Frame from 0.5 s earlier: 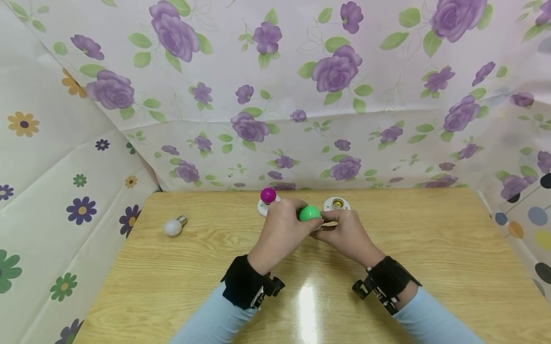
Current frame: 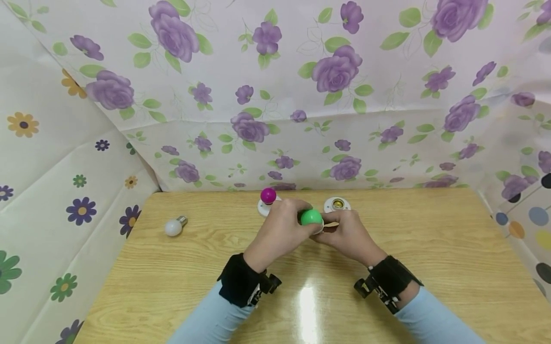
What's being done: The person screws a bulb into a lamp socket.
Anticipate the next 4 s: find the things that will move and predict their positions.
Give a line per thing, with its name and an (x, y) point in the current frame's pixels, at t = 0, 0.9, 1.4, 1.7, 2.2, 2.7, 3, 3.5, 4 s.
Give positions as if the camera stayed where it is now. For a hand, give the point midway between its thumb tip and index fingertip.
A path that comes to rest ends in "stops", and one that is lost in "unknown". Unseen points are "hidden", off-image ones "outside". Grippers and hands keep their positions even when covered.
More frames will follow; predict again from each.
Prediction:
green bulb: (312, 219) (317, 213) (317, 213) (315, 213) (313, 217) (310, 218) (289, 201) (245, 185) (236, 190)
small white plug-in lamp socket: (319, 229) (318, 226) (317, 225) (316, 226) (314, 230) (311, 230) (294, 213) (249, 194) (241, 200)
left hand: (314, 220) (295, 189) (295, 210) (303, 219) (308, 228) (305, 229) (288, 215) (250, 197) (241, 204)
right hand: (306, 228) (311, 222) (311, 221) (310, 221) (308, 223) (307, 225) (314, 220) (326, 210) (329, 210)

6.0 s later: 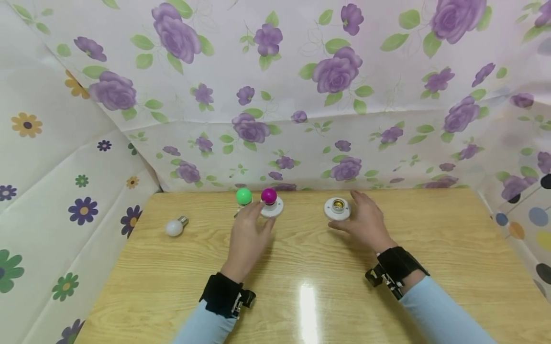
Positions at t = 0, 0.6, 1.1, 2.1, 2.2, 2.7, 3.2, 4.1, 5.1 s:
white bulb: (176, 227) (176, 227) (176, 227) (176, 227) (176, 227) (176, 227) (180, 225) (186, 221) (245, 201)
round white lamp socket: (337, 208) (337, 208) (336, 207) (339, 214) (338, 215) (332, 218) (332, 220) (329, 219) (324, 220)
left hand: (267, 210) (294, 227) (299, 235) (262, 215) (252, 211) (197, 194) (185, 208) (188, 226) (244, 199)
right hand: (336, 206) (333, 207) (332, 207) (334, 215) (333, 216) (327, 219) (325, 222) (323, 221) (318, 221)

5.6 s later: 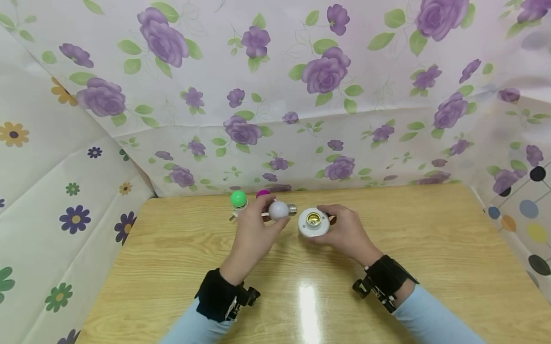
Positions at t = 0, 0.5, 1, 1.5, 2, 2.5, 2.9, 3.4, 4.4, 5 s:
white bulb: (280, 210) (300, 215) (308, 217) (311, 214) (309, 213) (311, 215) (313, 218) (312, 216) stops
left hand: (280, 208) (300, 213) (308, 216) (312, 212) (310, 210) (312, 208) (313, 213) (313, 211) (311, 211) (311, 207)

